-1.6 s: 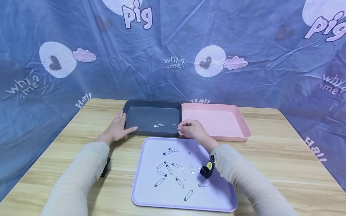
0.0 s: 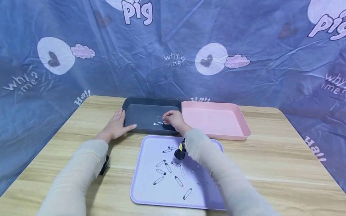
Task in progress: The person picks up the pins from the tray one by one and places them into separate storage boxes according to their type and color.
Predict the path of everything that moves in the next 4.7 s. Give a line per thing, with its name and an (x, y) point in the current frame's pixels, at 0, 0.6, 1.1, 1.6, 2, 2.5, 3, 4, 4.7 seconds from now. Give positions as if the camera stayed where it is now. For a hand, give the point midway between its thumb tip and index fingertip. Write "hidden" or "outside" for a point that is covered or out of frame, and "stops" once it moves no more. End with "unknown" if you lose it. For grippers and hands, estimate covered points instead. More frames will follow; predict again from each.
silver safety pin: (161, 117) (156, 120) stops
right hand: (165, 118) (161, 118) (160, 119) (160, 119) (162, 118) (166, 118) (167, 121) (176, 130) (183, 138)

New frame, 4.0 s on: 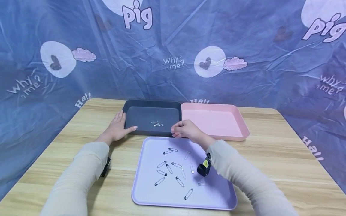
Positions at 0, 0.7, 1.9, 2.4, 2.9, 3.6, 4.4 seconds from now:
silver safety pin: (187, 155) (187, 155) (187, 155) (187, 155) (187, 157) (187, 156) (182, 141)
right hand: (175, 131) (182, 138) (189, 152) (192, 157) (194, 158) (191, 155) (186, 142)

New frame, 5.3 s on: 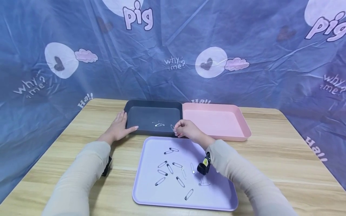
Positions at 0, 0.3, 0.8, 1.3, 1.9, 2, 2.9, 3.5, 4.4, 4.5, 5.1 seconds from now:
silver safety pin: (172, 128) (170, 125) (164, 121) (163, 119) (161, 120) (161, 120) (159, 123) stops
right hand: (178, 131) (175, 127) (169, 123) (167, 120) (165, 119) (165, 120) (166, 119) (169, 119) (175, 125) (177, 126) (183, 136)

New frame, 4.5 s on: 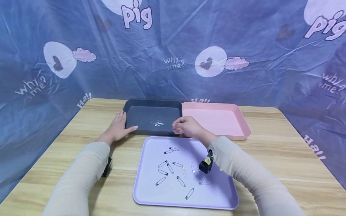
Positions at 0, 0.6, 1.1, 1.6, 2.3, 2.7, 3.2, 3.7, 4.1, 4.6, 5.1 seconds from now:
silver safety pin: (201, 171) (201, 171) (201, 171) (201, 171) (201, 171) (201, 171) (203, 170) (205, 175) (205, 174) (206, 167) (204, 154)
right hand: (176, 126) (183, 136) (188, 147) (195, 155) (202, 162) (203, 169) (206, 172) (209, 175) (211, 173) (208, 167) (206, 155)

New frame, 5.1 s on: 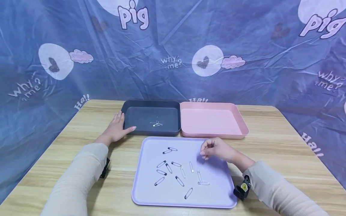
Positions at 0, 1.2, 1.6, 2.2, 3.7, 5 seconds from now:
silver safety pin: (202, 154) (176, 130) (171, 124) (162, 118) (158, 117) (158, 117)
right hand: (205, 155) (184, 132) (178, 125) (169, 119) (163, 116) (168, 112)

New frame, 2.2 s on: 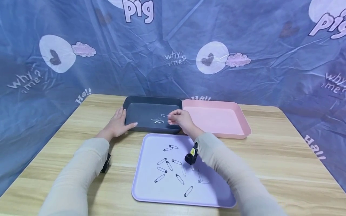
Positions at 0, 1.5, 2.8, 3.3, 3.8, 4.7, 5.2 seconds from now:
right hand: (171, 116) (165, 113) (170, 110) (172, 115) (178, 126) (190, 142) (194, 149)

